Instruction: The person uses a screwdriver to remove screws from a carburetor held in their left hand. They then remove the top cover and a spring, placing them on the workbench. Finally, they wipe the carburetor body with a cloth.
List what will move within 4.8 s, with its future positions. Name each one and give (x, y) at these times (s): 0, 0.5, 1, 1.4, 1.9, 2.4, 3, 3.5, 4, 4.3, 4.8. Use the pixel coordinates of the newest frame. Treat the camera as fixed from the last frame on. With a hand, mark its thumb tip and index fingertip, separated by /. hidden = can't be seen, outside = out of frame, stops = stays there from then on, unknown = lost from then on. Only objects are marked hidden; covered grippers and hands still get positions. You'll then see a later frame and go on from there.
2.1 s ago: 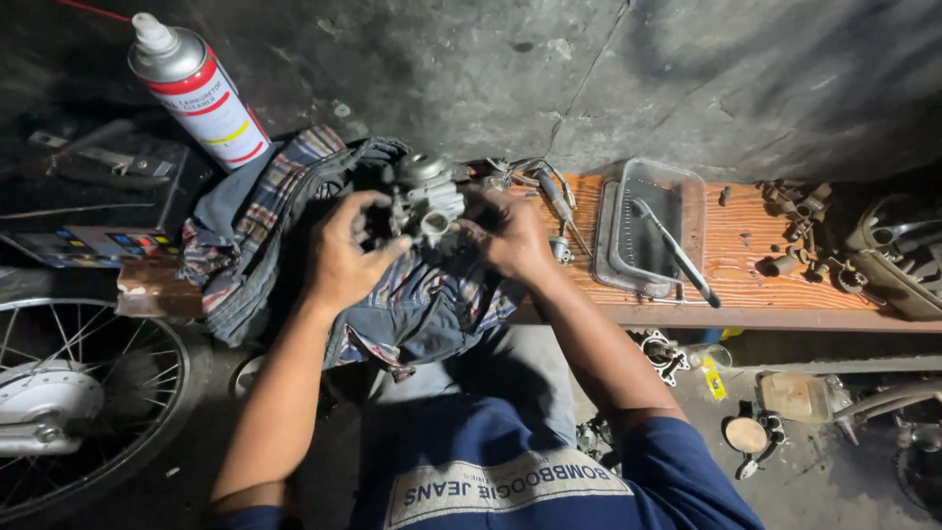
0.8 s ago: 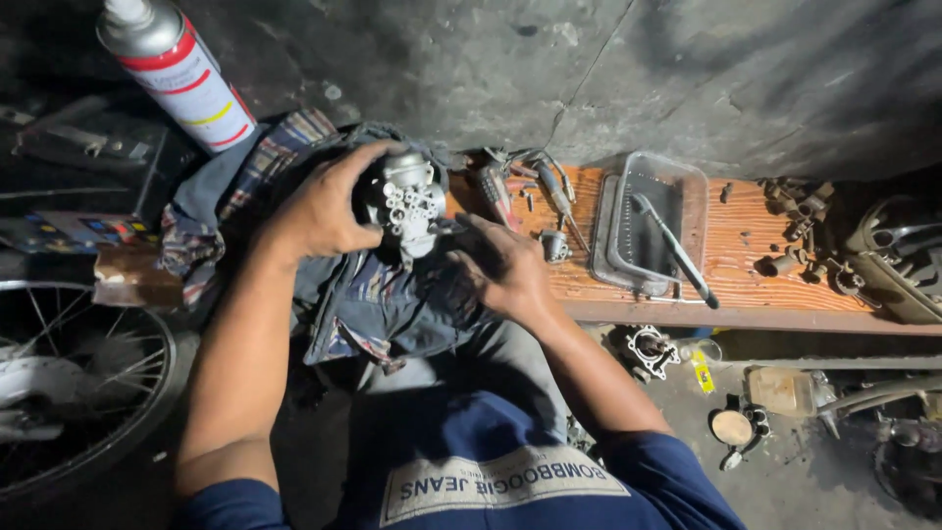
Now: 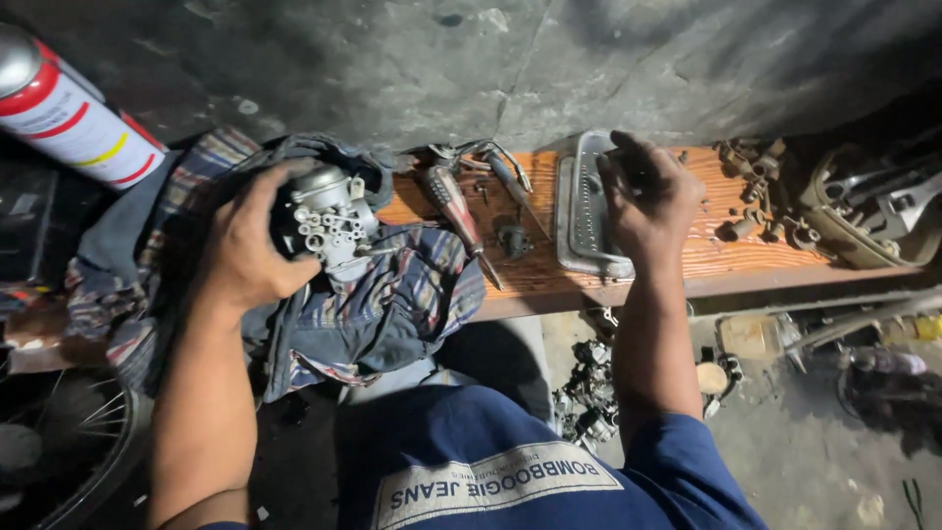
silver metal carburetor: (330, 219) (339, 217) (336, 218) (338, 217) (360, 244) (363, 246) (374, 250) (370, 251) (370, 244) stops
screwdriver with red and grey studded handle: (458, 211) (458, 211) (458, 211) (458, 211) (458, 211) (424, 190) (437, 127) (408, 148) (416, 178) (418, 174) (390, 180)
left hand: (309, 255)/(304, 164) (307, 254)/(311, 159) (323, 264)/(307, 164) (334, 266)/(306, 165) (381, 289)/(357, 198) (393, 277)/(351, 203) (376, 286)/(360, 209) (375, 283)/(364, 210) (392, 264)/(363, 208) stops
right hand: (594, 158)/(607, 137) (662, 185)/(671, 172) (631, 195)/(643, 179) (624, 190)/(632, 173) (492, 208)/(493, 188) (441, 218)/(436, 159) (473, 122)/(525, 18) (436, 151)/(481, 52) (449, 189)/(491, 86) (477, 173)/(488, 94) (459, 163)/(436, 87)

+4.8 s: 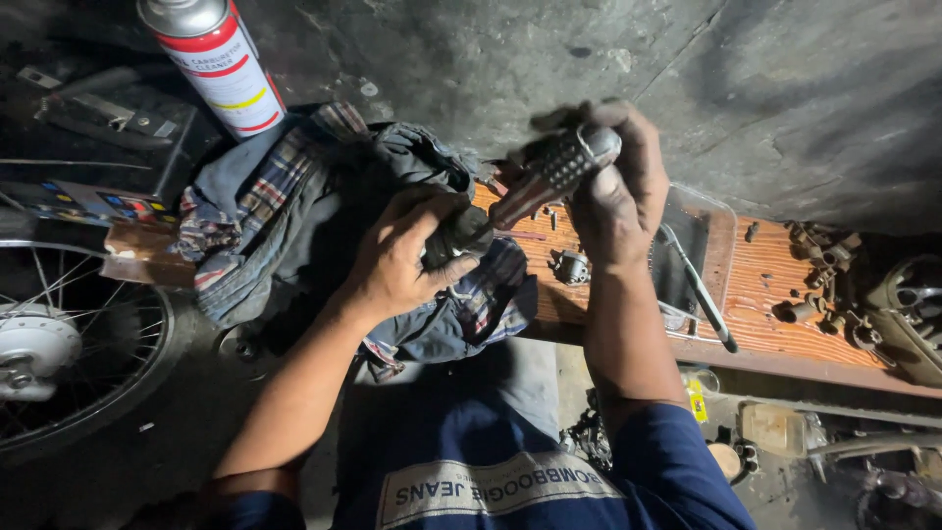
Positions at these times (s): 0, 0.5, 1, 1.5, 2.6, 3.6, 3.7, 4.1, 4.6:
right hand: (589, 182)/(584, 111) (571, 183)/(596, 93) (583, 165)/(601, 83) (577, 162)/(601, 71) (561, 183)/(581, 94) (564, 173)/(598, 76) (578, 177)/(589, 80) (575, 175)/(592, 75) (581, 181)/(591, 82)

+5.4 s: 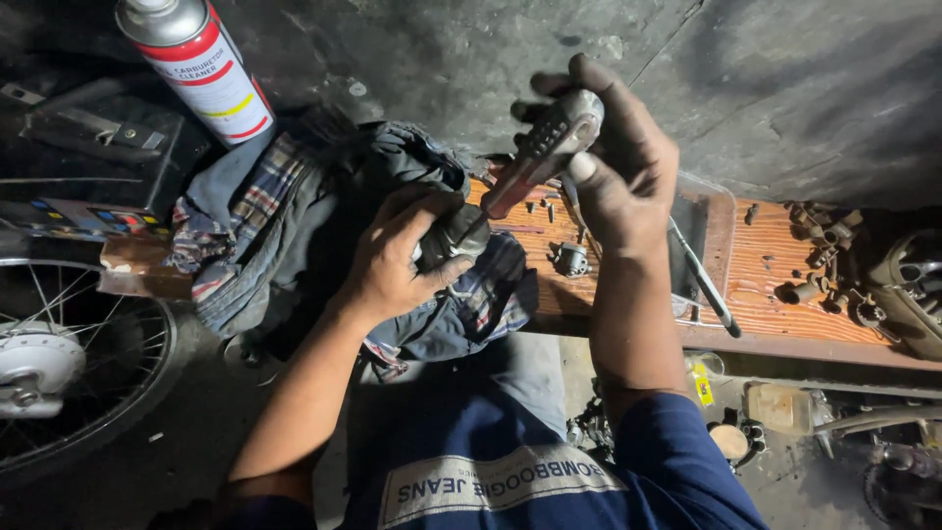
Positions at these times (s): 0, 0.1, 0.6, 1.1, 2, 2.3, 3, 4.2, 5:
screwdriver with red and grey studded handle: (533, 163) (533, 158) (532, 163) (532, 159) (531, 169) (530, 169) (537, 163) (558, 177) (594, 172)
left hand: (469, 258)/(457, 201) (470, 258)/(454, 199) (468, 262)/(452, 205) (469, 262)/(456, 205) (474, 262)/(457, 201) (473, 262)/(458, 202) (472, 262)/(457, 200) (465, 250)/(448, 235) (471, 241)/(458, 222)
right hand: (579, 167)/(579, 70) (557, 168)/(577, 75) (560, 170)/(582, 74) (571, 166)/(588, 74) (555, 172)/(576, 85) (564, 162)/(588, 89) (556, 172)/(586, 85) (590, 180)/(600, 89) (632, 171)/(673, 84)

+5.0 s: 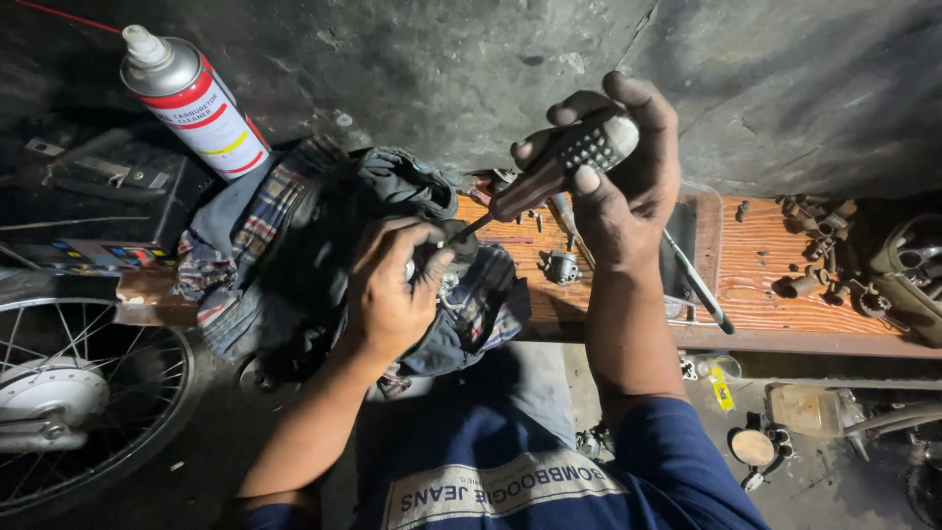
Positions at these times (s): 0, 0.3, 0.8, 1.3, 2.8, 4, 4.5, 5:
screwdriver with red and grey studded handle: (548, 178) (581, 156) (570, 154) (605, 147) (576, 152) (499, 185) (481, 186) (463, 174)
small metal screw: (440, 244) (380, 208) hidden hidden hidden hidden hidden hidden
left hand: (447, 252)/(436, 235) (385, 212)/(377, 203) (385, 283)/(387, 278) (542, 289)/(542, 291) (460, 255)/(417, 210) (473, 256)/(435, 212) stops
right hand: (583, 175)/(611, 92) (624, 149)/(668, 70) (606, 148)/(650, 74) (641, 142)/(699, 70) (610, 150)/(658, 74) (496, 215)/(523, 122) (477, 227)/(492, 121) (478, 191)/(476, 115)

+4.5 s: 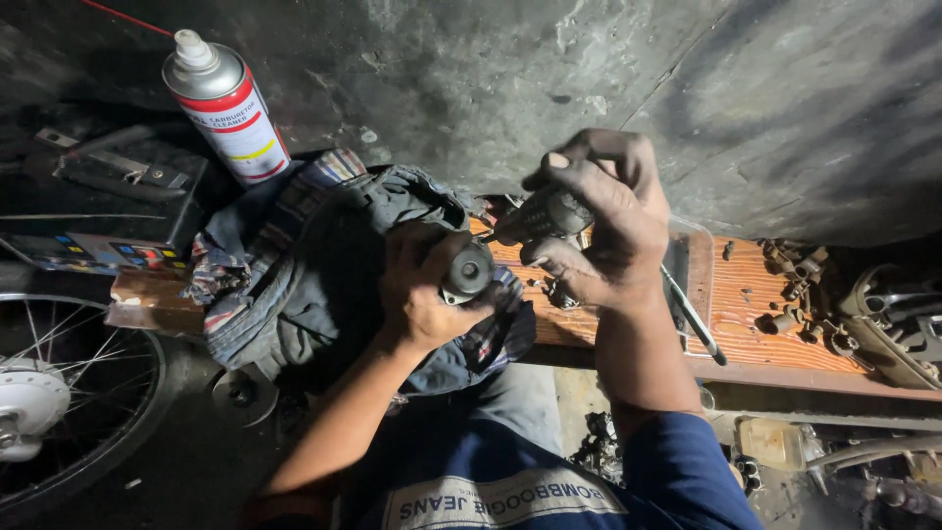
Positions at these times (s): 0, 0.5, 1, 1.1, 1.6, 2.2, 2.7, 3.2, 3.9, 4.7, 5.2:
screwdriver with red and grey studded handle: (537, 216) (523, 204) (528, 201) (532, 201) (535, 194) (530, 181) (530, 191) (534, 189) (527, 176) stops
right hand: (531, 254)/(553, 158) (540, 221)/(538, 152) (537, 232)/(560, 165) (520, 252)/(573, 164) (517, 229)/(575, 153) (542, 202)/(571, 131) (538, 218)/(566, 151) (527, 226)/(579, 137) (525, 200)/(565, 114) (534, 198)/(566, 117) (530, 211)/(561, 131)

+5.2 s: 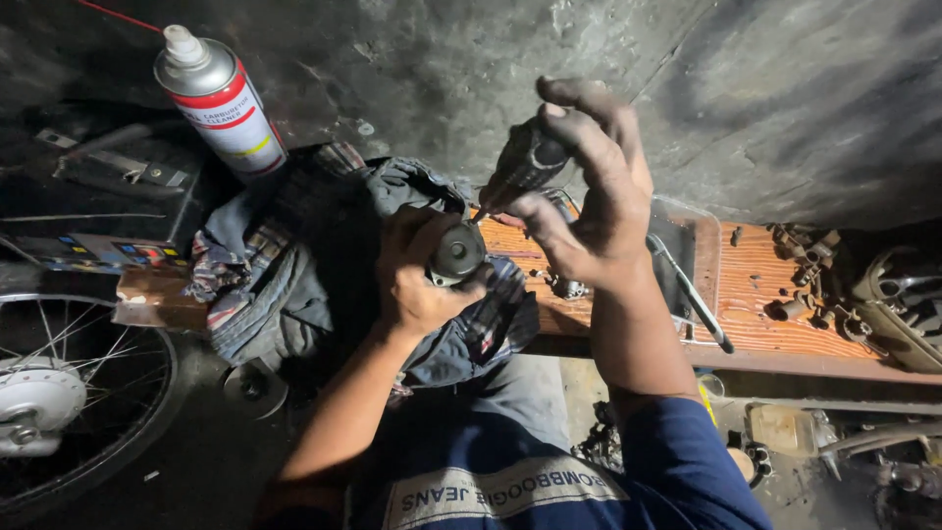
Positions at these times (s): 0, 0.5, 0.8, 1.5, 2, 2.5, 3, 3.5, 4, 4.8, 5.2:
screwdriver with red and grey studded handle: (520, 168) (523, 173) (523, 180) (528, 175) (527, 171) (524, 179) (524, 177) (525, 182) (523, 174) (529, 178) (533, 182)
right hand: (522, 200)/(551, 116) (508, 202)/(556, 122) (521, 216)/(542, 141) (541, 197)/(563, 122) (545, 184)/(558, 110) (518, 218)/(546, 133) (502, 215)/(548, 127) (504, 216)/(545, 141) (513, 204)/(545, 126) (505, 217)/(545, 120) (528, 214)/(552, 128)

